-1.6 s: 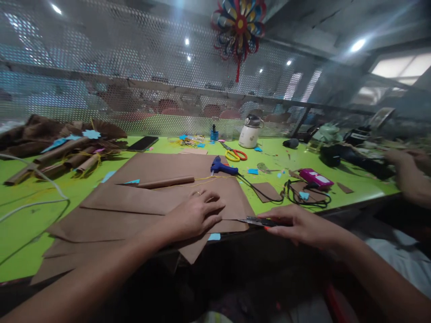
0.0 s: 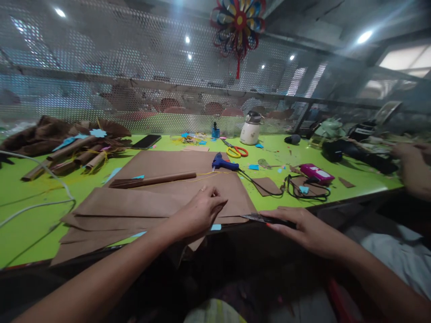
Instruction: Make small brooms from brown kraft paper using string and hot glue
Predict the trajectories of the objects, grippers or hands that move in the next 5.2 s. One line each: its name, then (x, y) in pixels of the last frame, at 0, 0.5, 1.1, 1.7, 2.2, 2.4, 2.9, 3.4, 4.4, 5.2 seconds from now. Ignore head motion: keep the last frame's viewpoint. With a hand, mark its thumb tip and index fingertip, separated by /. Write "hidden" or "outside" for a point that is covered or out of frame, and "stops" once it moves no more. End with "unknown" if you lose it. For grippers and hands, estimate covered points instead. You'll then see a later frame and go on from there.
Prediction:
red and black handled scissors: (269, 219) (264, 216) (260, 218) (259, 220) (261, 220) (255, 218) (256, 220) (259, 219) (266, 220) (263, 220)
long brown kraft paper strip: (163, 205) (162, 204) (161, 204) (162, 204) (162, 203) (162, 204) (162, 203) (162, 203) (172, 206) (170, 208)
left hand: (224, 206)/(230, 205) (226, 206)/(229, 206) (226, 204)/(228, 208) (226, 204)/(225, 209) (226, 204)/(227, 207) (227, 205)/(226, 209) (224, 206)/(228, 209) (224, 201)/(227, 202) (214, 212)/(221, 213) (219, 217)/(226, 219)
right hand: (270, 226)/(258, 215) (261, 222)/(250, 210) (259, 224)/(249, 213) (261, 229)/(249, 216) (263, 228)/(251, 215) (257, 226)/(247, 215) (261, 230)/(249, 217) (264, 228)/(252, 215) stops

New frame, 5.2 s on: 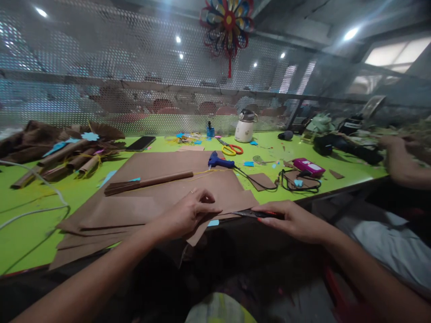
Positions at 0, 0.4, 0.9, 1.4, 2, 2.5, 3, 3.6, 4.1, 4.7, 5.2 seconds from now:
red and black handled scissors: (259, 214) (262, 217) (257, 218) (252, 218) (249, 217) (243, 218) (238, 220) (237, 221) (254, 214) (250, 215) (252, 218)
long brown kraft paper strip: (168, 207) (170, 207) (168, 208) (167, 208) (168, 208) (168, 207) (169, 207) (169, 207) (189, 203) (191, 207) (191, 207)
left hand: (217, 213)/(224, 215) (216, 213)/(223, 213) (216, 213)/(224, 212) (215, 212)/(223, 210) (213, 209)/(222, 205) (211, 208)/(221, 207) (207, 209)/(220, 208) (207, 209)/(220, 208) (221, 208)/(229, 210) (200, 214)/(208, 213) (200, 215)/(210, 214)
right hand: (262, 221)/(251, 212) (265, 224)/(254, 214) (261, 225)/(250, 215) (257, 227)/(245, 216) (253, 225)/(241, 213) (248, 226)/(236, 215) (243, 228)/(232, 216) (241, 230)/(230, 219) (258, 222)/(245, 211) (254, 223)/(243, 212) (257, 226)/(244, 216)

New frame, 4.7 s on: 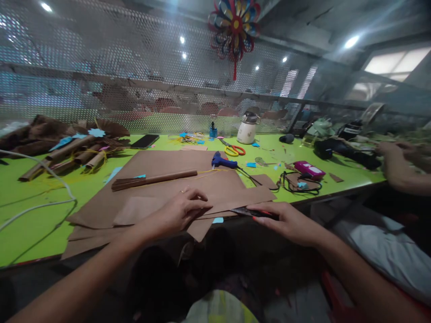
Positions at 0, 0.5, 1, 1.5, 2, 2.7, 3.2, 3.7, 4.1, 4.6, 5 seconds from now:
red and black handled scissors: (254, 213) (256, 216) (252, 219) (245, 218) (245, 220) (235, 220) (228, 223) (238, 220) (239, 223) (236, 224) (230, 224)
right hand: (258, 220)/(247, 210) (261, 224)/(248, 214) (258, 226)/(245, 215) (247, 224)/(237, 213) (248, 228)/(236, 217) (237, 228)/(227, 217) (233, 231)/(221, 219) (242, 228)/(231, 216) (242, 230)/(230, 218) (240, 232)/(229, 220) (234, 232)/(222, 222)

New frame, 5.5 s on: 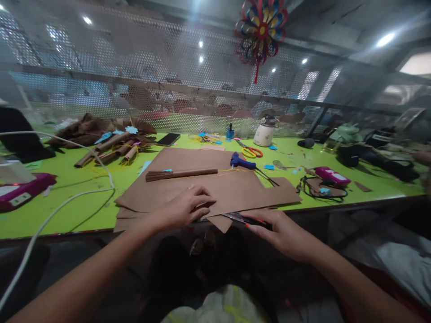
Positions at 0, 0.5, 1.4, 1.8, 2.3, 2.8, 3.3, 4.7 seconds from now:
red and black handled scissors: (246, 220) (239, 222) (228, 225) (230, 226) (227, 225) (232, 218) (222, 220) (213, 227)
left hand: (210, 210)/(217, 204) (211, 206)/(217, 205) (209, 204)/(215, 202) (186, 219)/(191, 210) (184, 213)/(190, 209) (189, 215)/(198, 207) (186, 214)/(194, 210) (185, 212)/(195, 209)
right hand: (250, 226)/(238, 216) (242, 228)/(232, 216) (232, 233)/(217, 222) (233, 234)/(219, 222) (231, 232)/(219, 223) (236, 227)/(224, 217) (225, 228)/(214, 218) (217, 236)/(206, 224)

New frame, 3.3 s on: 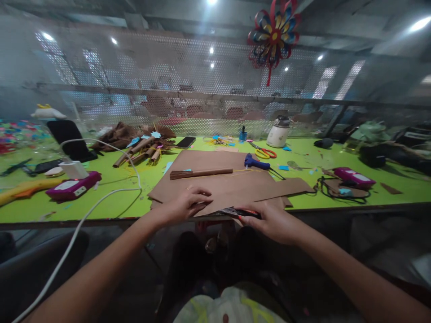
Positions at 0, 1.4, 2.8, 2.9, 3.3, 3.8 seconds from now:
red and black handled scissors: (240, 213) (233, 218) (226, 219) (226, 219) (223, 218) (220, 222)
left hand: (207, 206)/(213, 204) (207, 204)/(214, 203) (203, 204)/(212, 203) (201, 206)/(210, 204) (198, 206)/(208, 204) (197, 207)/(208, 204)
right hand: (243, 219)/(232, 210) (236, 225)/(225, 215) (229, 227)/(218, 218) (230, 227)/(220, 218) (226, 226)/(216, 216) (222, 229)/(214, 219)

